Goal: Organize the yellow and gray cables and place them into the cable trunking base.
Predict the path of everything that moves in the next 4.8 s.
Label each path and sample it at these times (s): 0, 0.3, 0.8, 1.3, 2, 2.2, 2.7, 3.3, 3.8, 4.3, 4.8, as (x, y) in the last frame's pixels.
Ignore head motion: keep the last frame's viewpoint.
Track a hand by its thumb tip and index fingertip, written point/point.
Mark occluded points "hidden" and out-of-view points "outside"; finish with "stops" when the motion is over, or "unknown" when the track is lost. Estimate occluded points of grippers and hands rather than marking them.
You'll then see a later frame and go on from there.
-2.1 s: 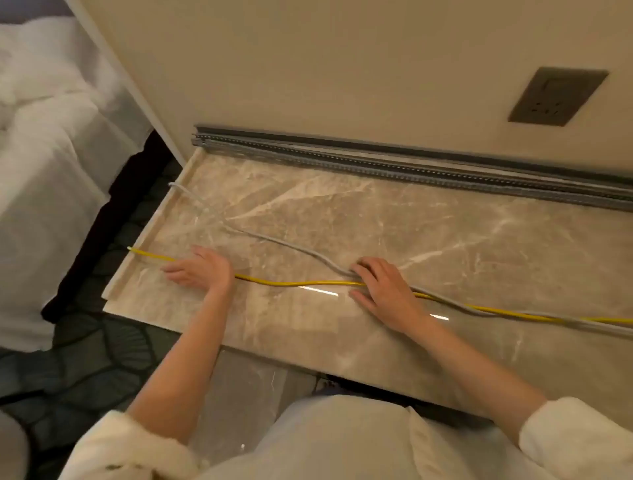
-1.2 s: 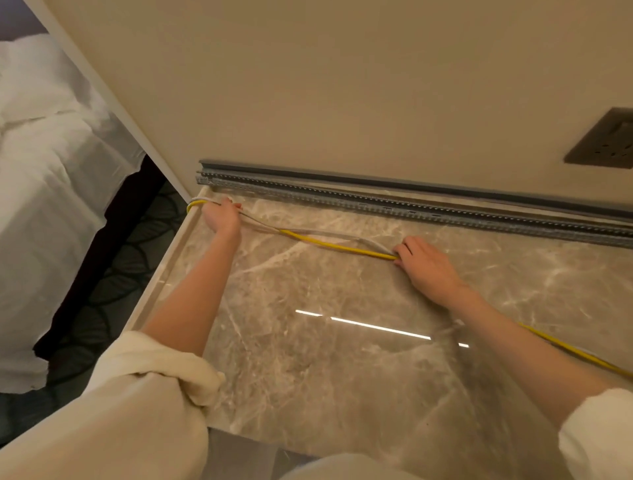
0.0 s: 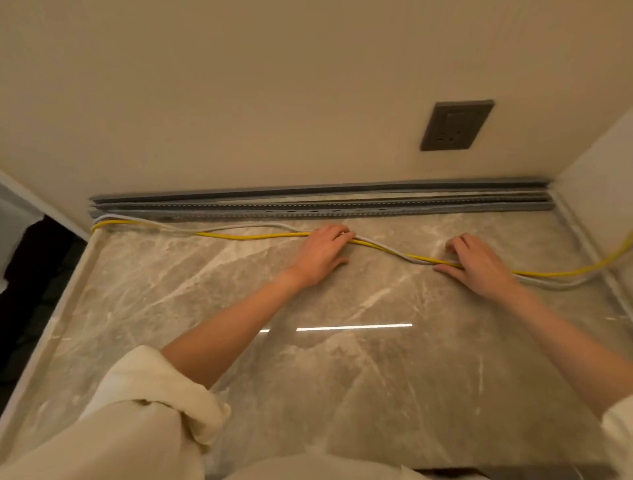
yellow cable: (366, 244) (375, 244) (394, 191) (392, 201) (394, 206) (394, 206) (419, 205) (403, 209) (396, 210) (367, 210) (368, 211)
gray cable: (376, 243) (385, 248) (384, 188) (392, 198) (394, 203) (394, 205) (419, 204) (398, 207) (391, 208) stops
left hand: (347, 257)/(351, 232) (370, 241)/(369, 234) (367, 189)/(369, 185) (376, 195)/(375, 195) (376, 205)/(376, 204) (379, 210)/(376, 210) (412, 215)/(414, 197) (443, 222)/(455, 196) (439, 222)/(453, 198) stops
right hand: (439, 270)/(452, 253) (477, 268)/(488, 261) (506, 199)/(501, 193) (516, 206)/(502, 198) (514, 213)/(511, 201) (517, 225)/(511, 201) (517, 234)/(510, 201) (555, 206)/(543, 196) (555, 194)/(547, 197) (554, 217)/(545, 201) (538, 229)/(536, 206)

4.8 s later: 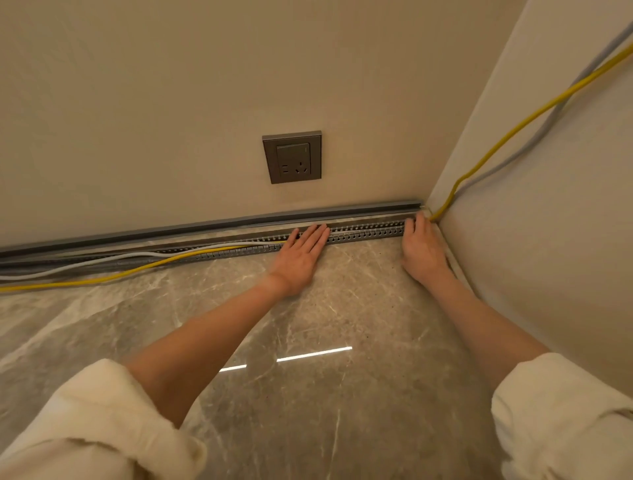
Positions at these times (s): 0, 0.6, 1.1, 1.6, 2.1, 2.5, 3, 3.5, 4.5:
yellow cable: (237, 247) (255, 244) (216, 249) (218, 254) (216, 252) (179, 255) (182, 256) (114, 261) (144, 263)
gray cable: (267, 242) (267, 239) (225, 244) (236, 246) (238, 245) (238, 247) (210, 250) (155, 253) (193, 255)
left hand: (313, 255)/(326, 226) (213, 269)/(218, 275) (101, 286)/(98, 266) (90, 289)/(91, 263) (80, 274)/(83, 265) (81, 260)/(89, 261) (75, 270)/(87, 264) outside outside
right hand: (414, 251)/(411, 227) (322, 266)/(315, 233) (210, 271)/(194, 244) (185, 259)/(191, 248) (202, 265)/(194, 250) (202, 273)/(188, 243) (155, 277)/(146, 256) (87, 272)/(71, 256) (25, 270)/outside

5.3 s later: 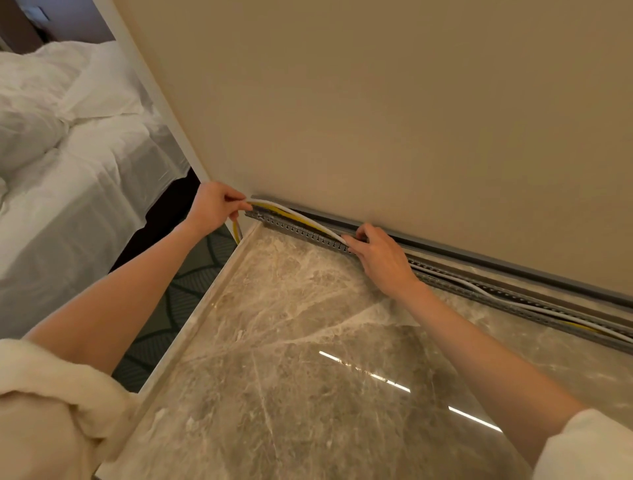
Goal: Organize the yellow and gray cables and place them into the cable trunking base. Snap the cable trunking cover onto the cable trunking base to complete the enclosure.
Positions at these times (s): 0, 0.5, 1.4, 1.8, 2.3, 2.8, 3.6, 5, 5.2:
yellow cable: (297, 218) (299, 223) (411, 265) (556, 319) stops
gray cable: (420, 267) (421, 270) (424, 267) (506, 293) stops
gray trunking cover: (425, 245) (425, 245) (425, 245) (425, 245) (425, 245) (525, 270) (514, 272) (530, 294) (535, 298)
left hand: (249, 204)/(244, 201) (249, 200)/(248, 197) (261, 228)/(270, 213) (309, 233)/(315, 202) (531, 292)/(549, 270) (556, 304)/(558, 293) (551, 291)/(558, 289) outside outside
right hand: (357, 252)/(348, 236) (355, 248)/(347, 236) (360, 250)/(338, 227) (459, 270)/(454, 237) outside outside outside outside outside

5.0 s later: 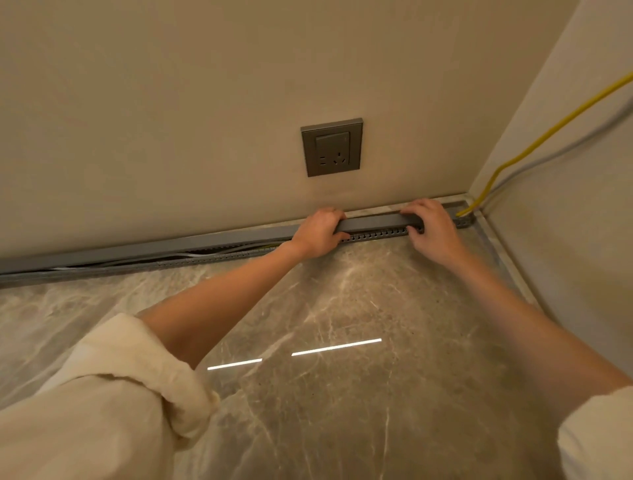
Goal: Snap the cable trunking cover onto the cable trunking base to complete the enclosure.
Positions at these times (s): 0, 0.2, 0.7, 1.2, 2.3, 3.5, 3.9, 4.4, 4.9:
yellow cable: (500, 169) (500, 169) (500, 169) (557, 194) (616, 203) (632, 189) (618, 185) (611, 181) (577, 172)
gray cable: (203, 255) (203, 255) (203, 255) (192, 261) (616, 111) (607, 105) (596, 113) (572, 125) (567, 134)
left hand: (347, 235)/(340, 227) (355, 234)/(349, 229) (357, 236)/(352, 231) (355, 241)/(349, 232) (383, 239)/(379, 231) (387, 239)/(381, 227) (385, 237)/(380, 237) (371, 249)/(374, 225) (372, 247)/(373, 230)
right hand: (410, 229)/(404, 213) (446, 234)/(439, 227) (461, 219)/(478, 228) (495, 208)/(481, 216) (534, 212)/(503, 209) (571, 207)/(527, 212) (510, 215)/(495, 220) (493, 220)/(486, 223) (507, 231)/(479, 220)

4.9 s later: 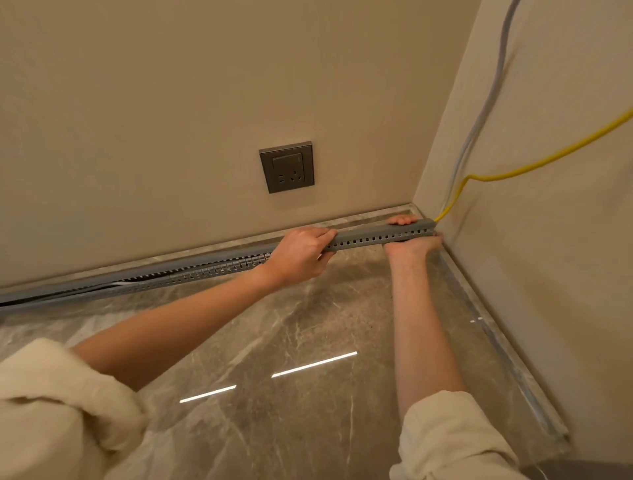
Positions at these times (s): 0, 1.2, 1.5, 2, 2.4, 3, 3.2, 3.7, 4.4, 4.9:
yellow cable: (485, 178) (454, 194) (434, 204) (384, 240) outside hidden hidden hidden outside hidden
gray cable: (467, 148) (495, 144) (436, 190) (144, 296) outside hidden hidden hidden hidden hidden
slotted gray trunking base: (242, 265) (210, 285) (189, 293) (177, 297) (117, 308) (94, 308) outside outside outside outside
gray trunking cover: (247, 251) (209, 272) (188, 282) (175, 284) (113, 296) (95, 300) outside outside (50, 306) (45, 327)
left hand: (330, 250)/(329, 235) (226, 280)/(215, 279) (227, 291)/(224, 275) (113, 312)/(119, 288) (90, 316)/(75, 297) outside outside outside outside outside
right hand: (441, 230)/(416, 221) (320, 273)/(302, 252) (286, 270)/(272, 262) (248, 265)/(269, 274) (117, 287)/(148, 251) outside outside outside outside outside

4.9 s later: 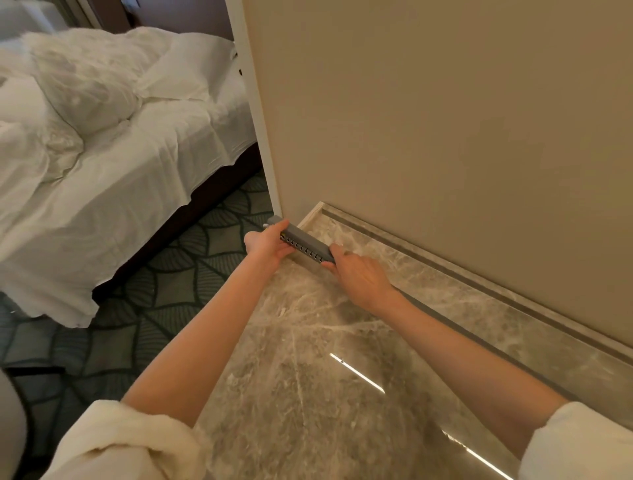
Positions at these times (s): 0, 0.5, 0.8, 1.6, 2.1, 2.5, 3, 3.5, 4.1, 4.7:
yellow cable: hidden hidden hidden hidden hidden (273, 250) (282, 257) (319, 246) hidden hidden
slotted gray trunking base: (307, 251) (293, 252) (285, 248) (288, 253) (408, 318) (435, 352) (488, 379) (552, 377) (581, 328) (581, 331)
gray trunking cover: (405, 298) (292, 239) (374, 288) (377, 287) (414, 312) (436, 333) (490, 366) (556, 363) (577, 340) (578, 341)
left hand: (287, 222)/(272, 230) (274, 226)/(268, 233) (274, 231)/(265, 235) (278, 235)/(274, 237) (284, 250)/(287, 246) (309, 268)/(312, 249) (424, 340)/(427, 330) (443, 303)/(443, 299) (445, 283)/(460, 277) (485, 296)/(471, 274)
right hand: (323, 260)/(335, 253) (308, 221)/(310, 267) (311, 241)/(313, 244) (313, 235)/(315, 249) (356, 295)/(369, 299) (379, 319)/(383, 301) (490, 394)/(505, 380) (620, 421)/(619, 395) outside outside

